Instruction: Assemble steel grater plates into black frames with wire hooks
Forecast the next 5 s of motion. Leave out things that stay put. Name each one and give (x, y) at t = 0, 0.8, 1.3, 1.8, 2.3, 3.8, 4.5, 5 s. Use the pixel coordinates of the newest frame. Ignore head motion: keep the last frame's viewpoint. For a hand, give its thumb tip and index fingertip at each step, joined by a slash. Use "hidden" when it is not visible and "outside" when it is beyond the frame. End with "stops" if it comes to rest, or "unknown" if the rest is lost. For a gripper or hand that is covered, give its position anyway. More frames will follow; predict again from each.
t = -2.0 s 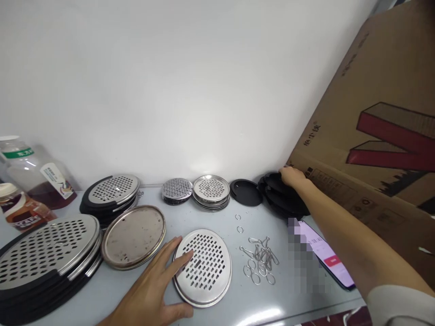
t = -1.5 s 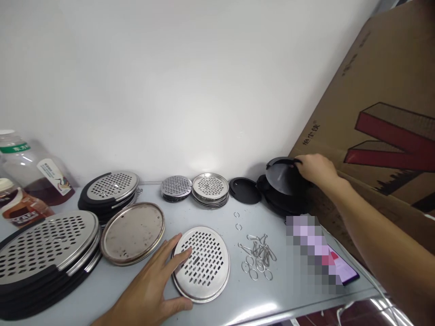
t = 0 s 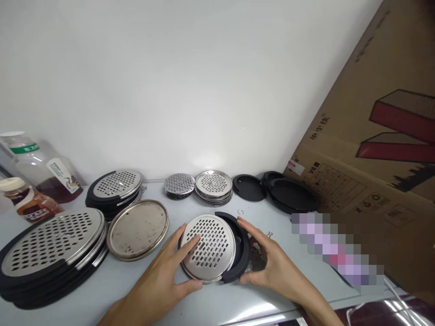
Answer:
round black frame: (235, 246) (228, 253) (225, 252) (209, 243) (206, 256) (208, 262) stops
wire snap hook: hidden hidden hidden hidden hidden (252, 220) (250, 212) (216, 215)
small open wire ring: (242, 224) (242, 224) (242, 224) (242, 224) (242, 224) (242, 224) (241, 222) (206, 221)
left hand: (191, 278)/(196, 237) (196, 276)/(198, 231) (188, 277)/(184, 227) (181, 251)/(188, 226) (181, 255)/(194, 239) (234, 232)/(238, 229) (247, 223)/(244, 218) (207, 222)/(206, 221)
right hand: (240, 279)/(239, 220) (231, 286)/(230, 226) (223, 279)/(222, 241) (234, 235)/(229, 228) (228, 242)/(231, 246) (254, 221)/(252, 223) (253, 214)/(248, 209) (219, 216)/(213, 213)

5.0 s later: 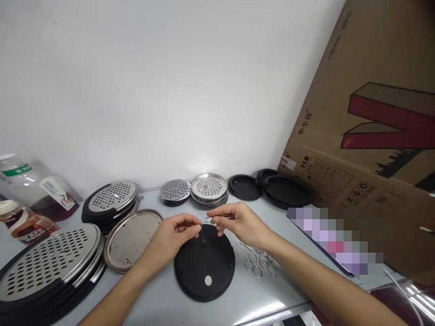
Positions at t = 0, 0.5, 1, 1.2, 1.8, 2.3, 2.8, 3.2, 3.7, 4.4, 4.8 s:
wire snap hook: (211, 219) (205, 232) (201, 237) (199, 240) (201, 238) (201, 242) (203, 243) (204, 246) (202, 246) (202, 246) (201, 241)
small open wire ring: (201, 225) (197, 235) (197, 237) (195, 240) (197, 238) (198, 242) (199, 244) (200, 246) (199, 247) (199, 246) (198, 242)
left hand: (202, 226)/(202, 226) (197, 238)/(199, 233) (196, 241)/(202, 234) (198, 243)/(204, 234) (202, 246)/(207, 228) (204, 246)/(209, 233) (203, 249)/(208, 235) (204, 250)/(208, 244) (204, 249)/(205, 248) (202, 251)/(209, 239) (200, 248)/(205, 233)
right hand: (213, 220)/(208, 217) (205, 233)/(202, 229) (202, 235)/(201, 240) (201, 238)/(200, 247) (203, 239)/(202, 244) (205, 245)/(206, 242) (208, 248)/(203, 243) (207, 246)/(203, 247) (204, 249)/(210, 262) (203, 246)/(215, 261) (204, 244)/(210, 259)

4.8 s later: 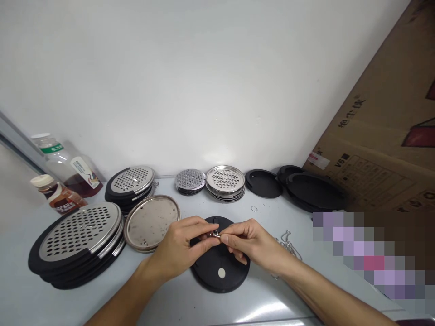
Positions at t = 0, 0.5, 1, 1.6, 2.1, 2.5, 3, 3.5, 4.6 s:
wire snap hook: (217, 234) (218, 235) (217, 233) (220, 240) (208, 219) (209, 217) (219, 213) (216, 216) (216, 217)
small open wire ring: (214, 234) (214, 234) (215, 231) (213, 227) (212, 224) (214, 221) stops
left hand: (216, 240)/(222, 226) (216, 241)/(224, 225) (216, 237)/(219, 218) (212, 232)/(222, 230) (204, 219)/(208, 218) (205, 216)/(207, 214) (215, 213)/(218, 211) (210, 217)/(216, 216) (205, 225)/(219, 219)
right hand: (220, 237)/(225, 252) (221, 235)/(225, 251) (222, 234)/(220, 246) (220, 234)/(217, 220) unknown

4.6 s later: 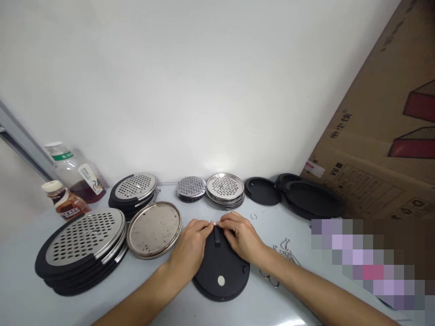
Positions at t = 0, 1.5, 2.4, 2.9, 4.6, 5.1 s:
perforated steel grater plate with base: hidden hidden (222, 248) (138, 210) (79, 225) (79, 225)
round black frame: (220, 263) (222, 261) (212, 234) (114, 210) (61, 231) (61, 231)
wire snap hook: (217, 224) (226, 220) hidden hidden (125, 214) (125, 214)
left hand: (206, 232)/(219, 225) (229, 321)/(228, 247) (207, 254)/(208, 240) (117, 202)/(115, 191) (108, 231)/(103, 221) (170, 244)/(177, 241)
right hand: (225, 227)/(215, 229) (232, 219)/(224, 218) (231, 213)/(239, 233) (226, 224)/(223, 232) (223, 238)/(220, 237) (224, 273)/(218, 240)

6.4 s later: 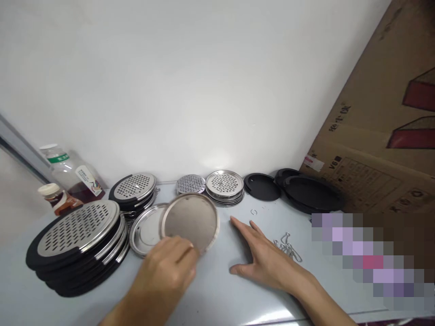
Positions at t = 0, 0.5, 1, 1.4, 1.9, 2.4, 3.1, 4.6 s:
stained shallow steel dish: (190, 224) (210, 253) (209, 264) stops
small perforated steel disc: (190, 184) (190, 184) (192, 184) (190, 185) (213, 245) (217, 251) stops
left hand: (189, 256)/(196, 261) (223, 291)/(223, 284) (203, 194)/(188, 178) (201, 190)/(189, 173) (210, 277)/(222, 236) (217, 289)/(225, 248) (216, 283)/(225, 251) (205, 288)/(201, 243)

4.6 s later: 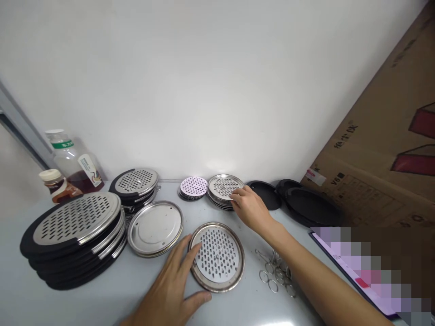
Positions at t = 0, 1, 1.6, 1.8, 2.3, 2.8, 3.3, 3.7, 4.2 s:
perforated steel grater lid: (226, 187) (224, 239) (219, 251) (218, 252) (217, 255) (215, 253) stops
left hand: (201, 292)/(201, 246) (198, 282)/(181, 230) (200, 280)/(194, 234) (198, 281)/(193, 236) (193, 281)/(193, 237) (200, 284)/(204, 246) (202, 282)/(204, 245) (202, 281)/(208, 247) (199, 277)/(206, 246)
right hand: (233, 199)/(231, 203) (256, 230)/(246, 230) (238, 247)/(236, 230) (237, 251)/(235, 231) (232, 265)/(231, 235) (226, 291)/(227, 238) (226, 292)/(226, 241) (227, 292)/(226, 242) (295, 195)/(292, 185)

